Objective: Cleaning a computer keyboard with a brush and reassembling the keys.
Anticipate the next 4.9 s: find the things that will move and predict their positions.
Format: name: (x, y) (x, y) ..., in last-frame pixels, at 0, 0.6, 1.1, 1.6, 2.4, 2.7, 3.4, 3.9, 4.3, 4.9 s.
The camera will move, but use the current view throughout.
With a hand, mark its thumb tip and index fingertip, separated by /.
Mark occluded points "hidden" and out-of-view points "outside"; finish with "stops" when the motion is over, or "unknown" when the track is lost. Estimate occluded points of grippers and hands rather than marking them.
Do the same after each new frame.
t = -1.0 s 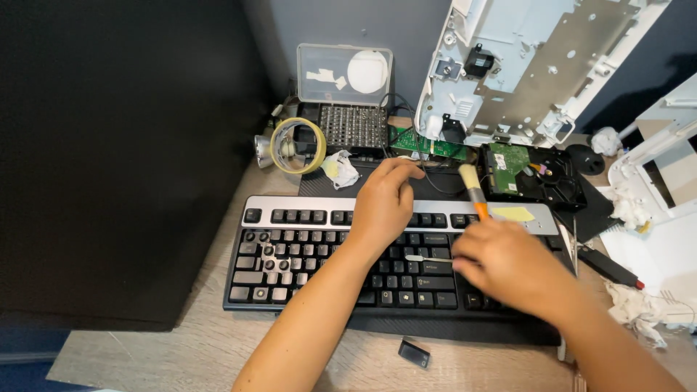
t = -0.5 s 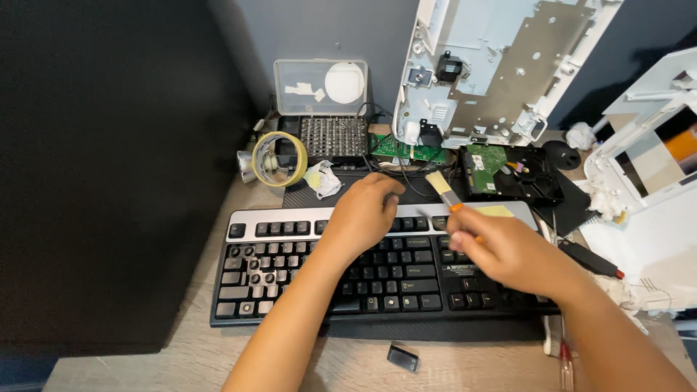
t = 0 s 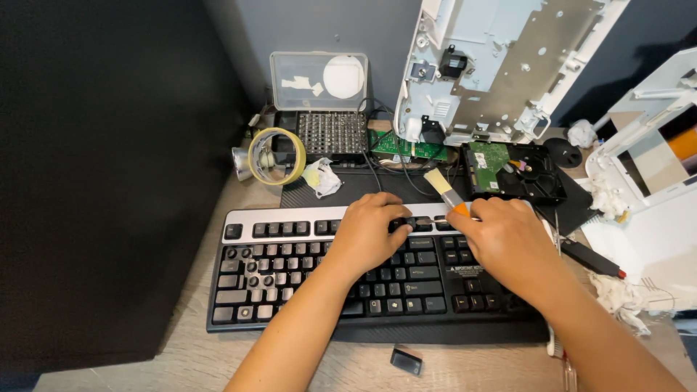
orange-handled paintbrush: (457, 205) (444, 193) (449, 198) (452, 200) (457, 207) (461, 207) (460, 206) (466, 206) (471, 202) (471, 203)
thin white cleaning swab: (442, 222) (434, 221) (428, 220) (429, 225) hidden hidden hidden hidden (430, 235) (419, 234)
right hand: (470, 225)/(458, 224) (445, 221)/(442, 223) (456, 226)/(449, 221) (451, 230)/(447, 227) (442, 233)/(429, 226) (445, 235)/(431, 229) (442, 234)/(435, 232) (443, 235)/(437, 231) (444, 236)/(443, 235) (442, 240)/(440, 237)

